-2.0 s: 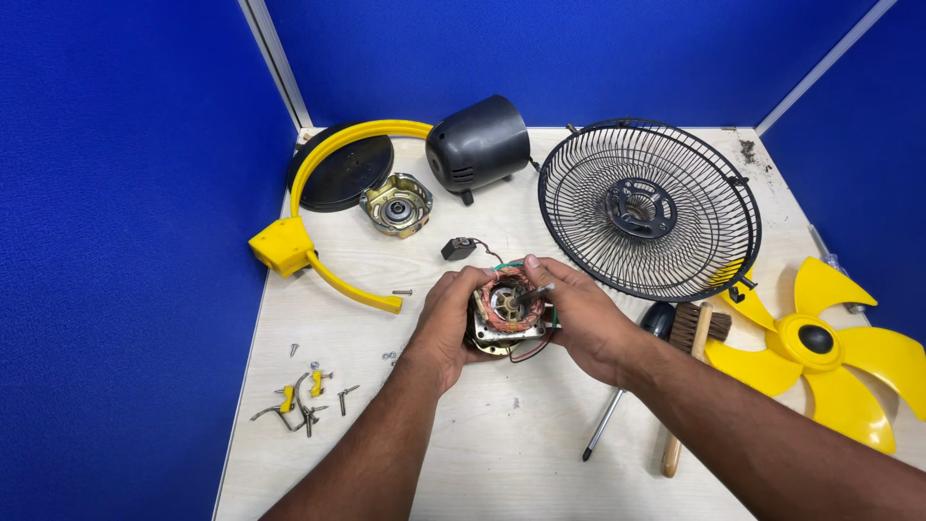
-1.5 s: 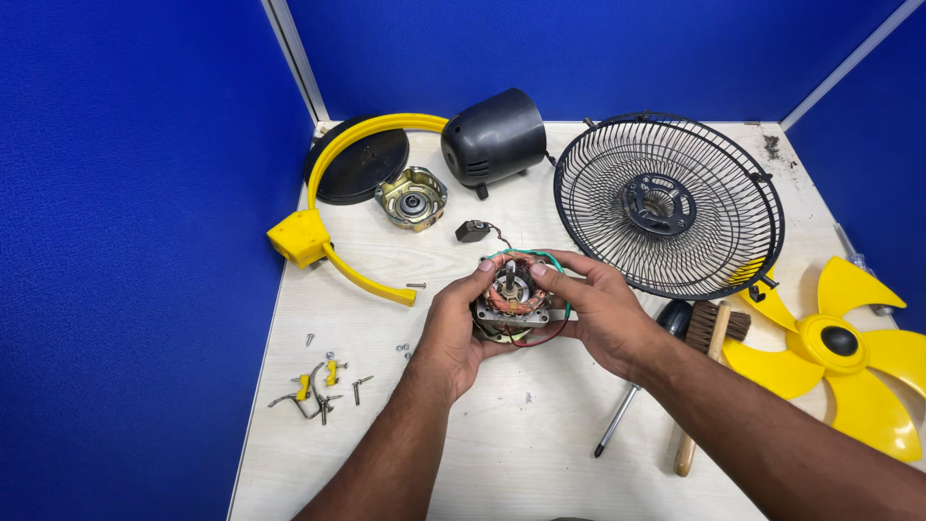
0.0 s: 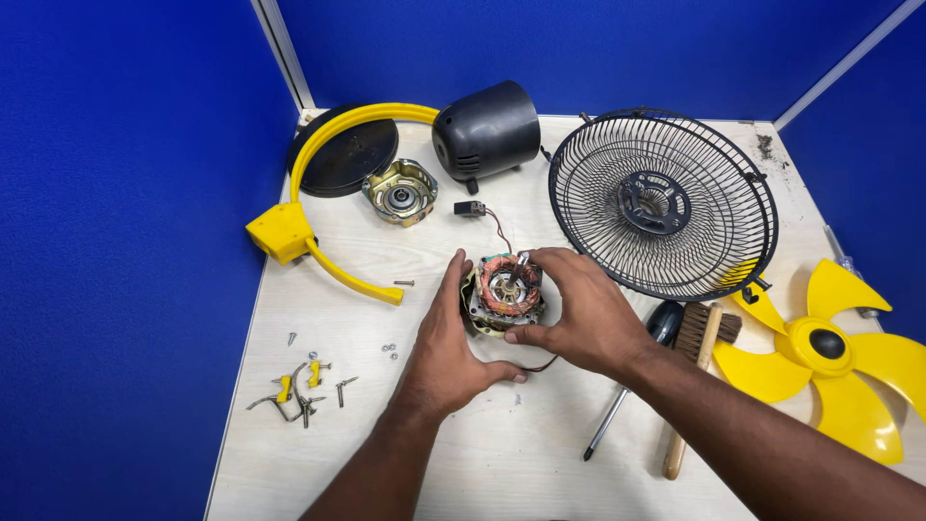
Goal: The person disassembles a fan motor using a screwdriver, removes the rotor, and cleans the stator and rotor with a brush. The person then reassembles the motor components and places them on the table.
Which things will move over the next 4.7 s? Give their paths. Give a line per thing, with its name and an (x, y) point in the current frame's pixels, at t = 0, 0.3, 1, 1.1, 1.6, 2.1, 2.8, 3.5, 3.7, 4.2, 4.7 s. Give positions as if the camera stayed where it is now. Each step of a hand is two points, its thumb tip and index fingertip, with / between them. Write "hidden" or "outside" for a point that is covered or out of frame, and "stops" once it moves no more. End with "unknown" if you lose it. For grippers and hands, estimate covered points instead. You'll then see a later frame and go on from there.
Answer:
left hand: (529, 381)/(457, 252) (518, 337)/(457, 255) (513, 345)/(474, 253) (510, 345)/(476, 255) (512, 346)/(472, 261) (520, 336)/(460, 260) (514, 328)/(455, 262) (521, 330)/(463, 266) (518, 329)/(465, 266) (516, 330)/(472, 267) (518, 321)/(473, 267)
right hand: (507, 342)/(533, 255) (519, 337)/(539, 257) (536, 331)/(549, 264) (532, 334)/(542, 263) (541, 335)/(535, 260) (510, 333)/(541, 264) (505, 332)/(545, 271) (504, 342)/(534, 269) (503, 340)/(535, 271) (513, 340)/(537, 268) (529, 328)/(526, 266)

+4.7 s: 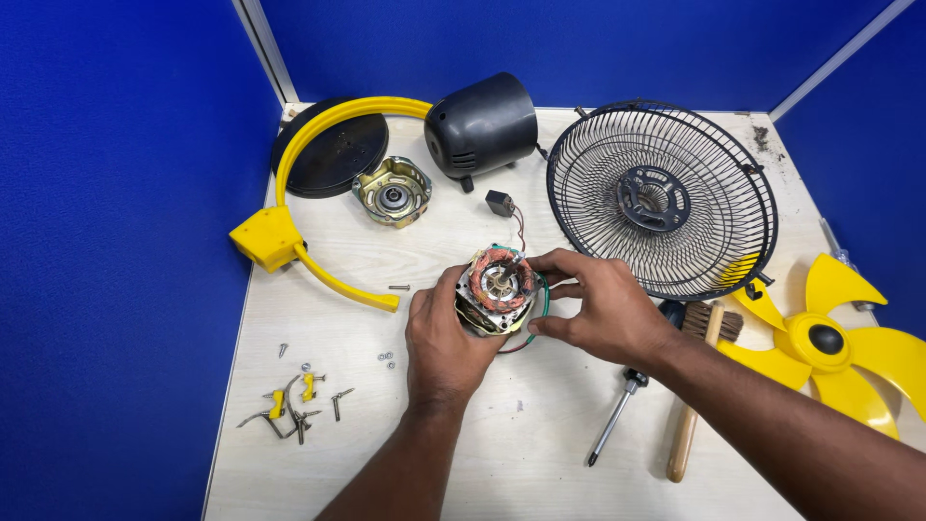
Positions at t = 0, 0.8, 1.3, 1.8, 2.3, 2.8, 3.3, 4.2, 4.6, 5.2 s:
left hand: (517, 322)/(470, 268) (516, 325)/(471, 267) (501, 325)/(454, 256) (508, 325)/(447, 257) (502, 323)/(454, 259) (499, 326)/(455, 261) (507, 323)/(452, 263) (529, 336)/(488, 248) (518, 331)/(482, 264) (508, 323)/(482, 265)
right hand: (529, 330)/(524, 265) (550, 300)/(539, 265) (534, 312)/(537, 267) (520, 322)/(482, 245) (515, 315)/(482, 251) (518, 315)/(475, 254) (512, 315)/(465, 254) (533, 321)/(510, 238) (520, 316)/(499, 241) (527, 306)/(513, 232)

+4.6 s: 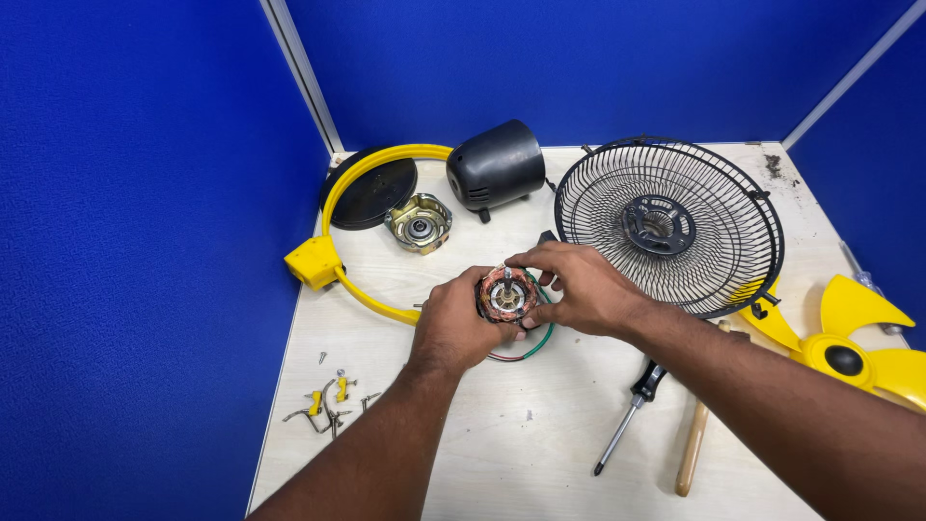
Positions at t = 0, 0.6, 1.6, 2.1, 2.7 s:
wooden-handled brush: hidden hidden (761, 428) (560, 298) (569, 299)
left hand: (526, 341)/(496, 282) (518, 334)/(496, 283) (538, 337)/(469, 266) (539, 338)/(501, 270) (536, 346)/(496, 252)
right hand: (529, 329)/(512, 262) (536, 320)/(523, 253) (741, 432)/(757, 424) (564, 331)/(573, 285) (584, 333)/(589, 294)

